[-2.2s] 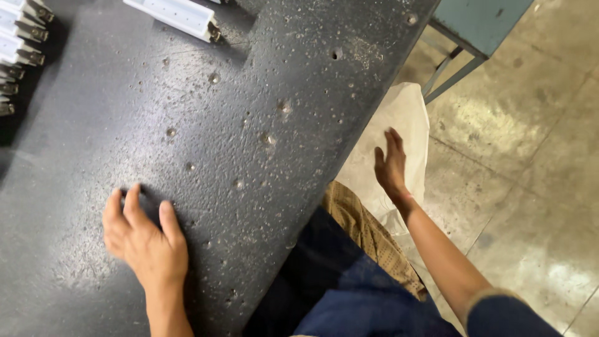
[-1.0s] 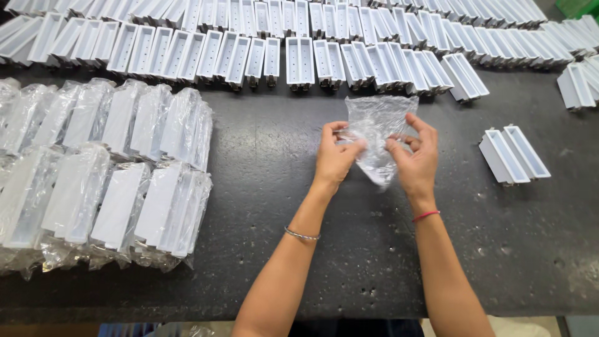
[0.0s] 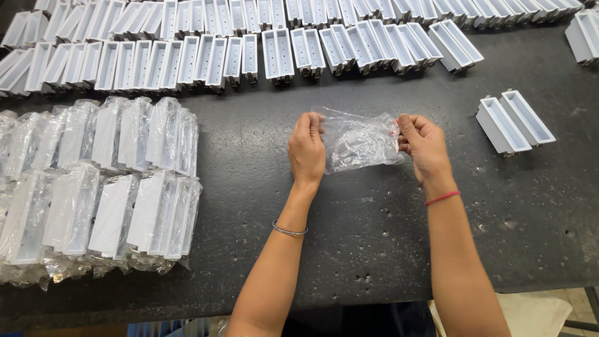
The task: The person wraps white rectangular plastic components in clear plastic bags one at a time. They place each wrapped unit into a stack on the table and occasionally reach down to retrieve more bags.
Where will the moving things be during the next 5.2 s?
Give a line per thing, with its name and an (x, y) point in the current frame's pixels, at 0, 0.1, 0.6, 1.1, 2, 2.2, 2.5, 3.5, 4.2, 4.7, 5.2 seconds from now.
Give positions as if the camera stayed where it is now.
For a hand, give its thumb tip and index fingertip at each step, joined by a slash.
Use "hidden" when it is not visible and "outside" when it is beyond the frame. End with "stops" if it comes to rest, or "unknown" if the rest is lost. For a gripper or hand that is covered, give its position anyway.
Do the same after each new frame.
clear plastic bag: (361, 141) (360, 142) (350, 135) (343, 137) (343, 145) (364, 120) (347, 126) (309, 128) (318, 123) (331, 125) (338, 129)
white rectangular plastic housing: (503, 126) (503, 126) (503, 126) (503, 126) (503, 126) (503, 126) (503, 126) (488, 124) (355, 127) (342, 123) (339, 131)
left hand: (316, 117)/(323, 123) (316, 117)/(320, 120) (313, 116)/(313, 117) (304, 115)/(305, 120) (291, 108)/(296, 119) (304, 116)/(307, 127) (301, 125)/(291, 126) (339, 140)/(334, 118) (364, 137)/(358, 119) (375, 139)/(375, 121) (384, 141)/(384, 123)
right hand: (404, 115)/(396, 124) (404, 116)/(393, 123) (371, 142)/(369, 124) (381, 144)/(376, 127) (378, 161)/(374, 113) (392, 146)/(400, 99) (373, 156)/(383, 105) (490, 140)/(496, 138) (380, 133)/(369, 129) (369, 143)/(368, 138) (380, 156)/(372, 150)

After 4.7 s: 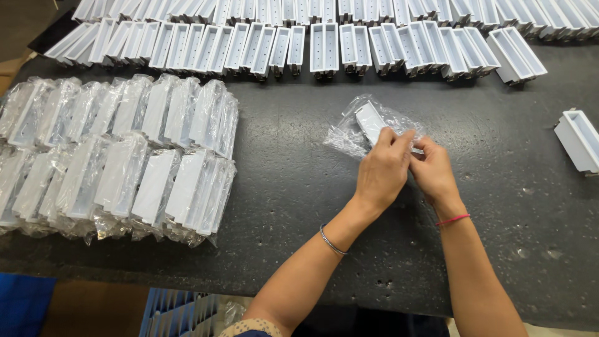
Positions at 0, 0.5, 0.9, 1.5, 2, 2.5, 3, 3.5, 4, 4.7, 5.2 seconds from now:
clear plastic bag: (365, 128) (372, 133) (371, 131) (371, 191) (372, 191) (372, 147) (367, 168) (368, 168) (386, 144) (389, 156) (387, 155)
white rectangular plastic housing: (376, 127) (373, 135) (370, 134) (369, 196) (373, 194) (382, 158) (390, 176) (390, 179) (398, 160) (392, 166) (390, 167)
left hand: (410, 149)/(413, 130) (420, 152)/(422, 133) (419, 154)/(425, 128) (391, 174)/(371, 152) (387, 178)/(380, 167) (375, 127)/(371, 119) (348, 121)/(342, 102) (328, 111)/(327, 104) (391, 142)/(386, 136) (383, 148)/(381, 126) (399, 146)/(377, 121)
right hand: (402, 152)/(401, 146) (411, 166)/(403, 159) (398, 164)/(391, 154) (407, 179)/(401, 170) (394, 160)/(394, 154) (391, 155)/(386, 138) (397, 162)/(386, 150) (400, 160)/(388, 145) (412, 147)/(403, 135) (404, 153)/(395, 136) (402, 161)/(393, 138)

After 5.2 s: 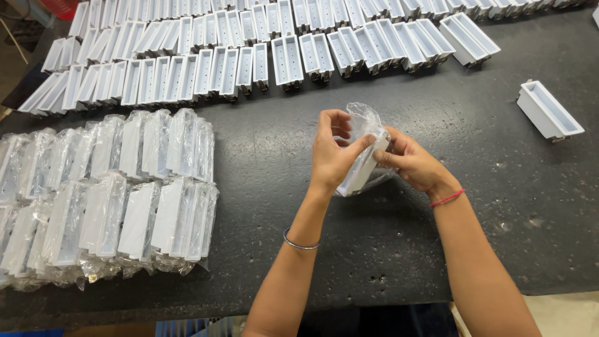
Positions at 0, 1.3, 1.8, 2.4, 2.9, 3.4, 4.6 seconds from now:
white rectangular plastic housing: (363, 161) (362, 148) (355, 154) (362, 147) (363, 148) (362, 148) (368, 147)
left hand: (372, 139)/(348, 119) (364, 146)/(358, 125) (359, 142)/(347, 129) (366, 147)/(355, 130) (366, 149)/(373, 129) (359, 147)/(369, 125) (369, 147)/(379, 132)
right hand: (377, 153)/(367, 132) (387, 136)/(385, 124) (406, 123)/(404, 114) (380, 138)/(371, 124) (376, 135)/(373, 128) (373, 135)/(368, 132) (375, 132)/(376, 129)

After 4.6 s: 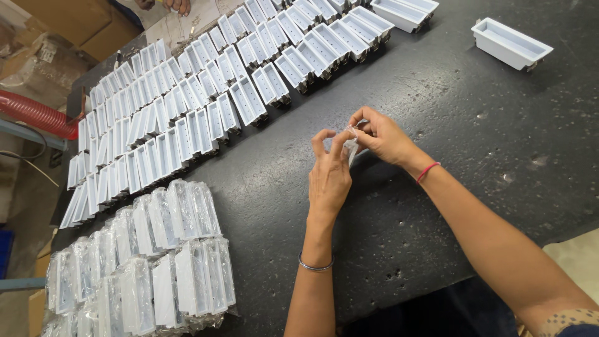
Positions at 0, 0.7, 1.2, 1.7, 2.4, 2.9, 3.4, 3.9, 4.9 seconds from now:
clear plastic bag: (347, 146) (347, 145) (355, 141) (359, 121) (175, 270) (179, 278) stops
white rectangular plastic housing: (347, 149) (348, 146) (356, 142) (359, 121) (175, 270) (179, 278) stops
left hand: (346, 150)/(349, 134) (347, 150)/(348, 135) (352, 146)/(345, 129) (357, 129)/(347, 110) (176, 236)/(159, 215) (176, 255)/(168, 236) (351, 171)/(328, 148) (352, 159)/(345, 146) (364, 158)/(367, 148)
right hand: (350, 132)/(351, 128) (356, 133)/(351, 131) (361, 132)/(357, 127) (368, 119)/(367, 115) (377, 115)/(374, 113) (376, 126)/(371, 123) (365, 139)/(359, 136) outside/(598, 243) (547, 256)/(571, 249)

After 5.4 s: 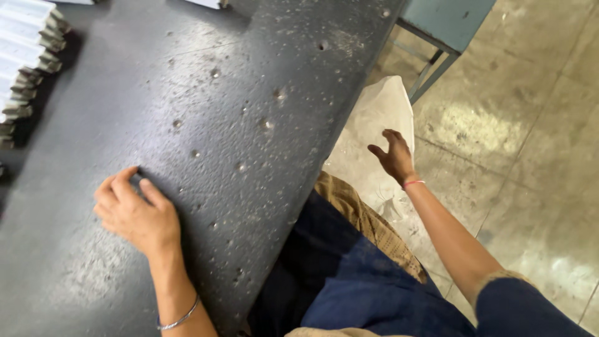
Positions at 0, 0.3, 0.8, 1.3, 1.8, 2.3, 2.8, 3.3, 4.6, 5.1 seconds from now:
clear plastic bag: hidden hidden (232, 165) (58, 179) (83, 165) (85, 171) (76, 189) (84, 171) (108, 194) (91, 184)
left hand: (147, 185)/(135, 175) (145, 189)/(117, 179) (183, 215)/(137, 156) (52, 194)/(33, 178) (59, 197)/(57, 192) (58, 202)/(68, 198) (41, 227)/(55, 225) (65, 203)/(75, 202) (56, 204)/(81, 193) (52, 207)/(71, 206)
right hand: (369, 146)/(384, 132) (399, 150)/(406, 127) (239, 154)/(217, 124) (87, 162)/(78, 150) (93, 132)/(98, 124) (89, 125)/(99, 130) (105, 161)/(47, 100) (106, 182)/(55, 143) (136, 210)/(67, 182) (126, 194)/(59, 147)

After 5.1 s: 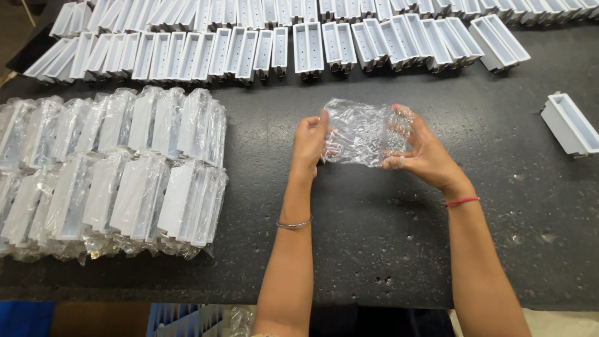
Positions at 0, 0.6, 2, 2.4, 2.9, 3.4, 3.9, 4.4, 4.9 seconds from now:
clear plastic bag: (365, 134) (357, 128) (339, 119) (341, 120) (354, 126) (355, 127) (353, 126) (362, 192) (364, 185)
white rectangular plastic housing: (571, 124) (571, 124) (518, 89) (437, 114) (374, 114) (351, 124) (345, 126) (358, 198) (359, 192)
left hand: (330, 116)/(327, 123) (321, 109)/(303, 115) (324, 119)/(325, 110) (351, 123)/(351, 113) (403, 138)/(402, 129) (398, 136)/(400, 123) (394, 139)/(396, 118) (374, 166)/(358, 138) (371, 158)/(357, 148)
right hand: (382, 164)/(393, 108) (375, 169)/(391, 105) (525, 111)/(515, 111) (469, 108)/(460, 115) (404, 123)/(392, 128) (384, 147)/(380, 146) (379, 147)/(370, 137) (392, 187)/(380, 177) (389, 151)/(388, 152)

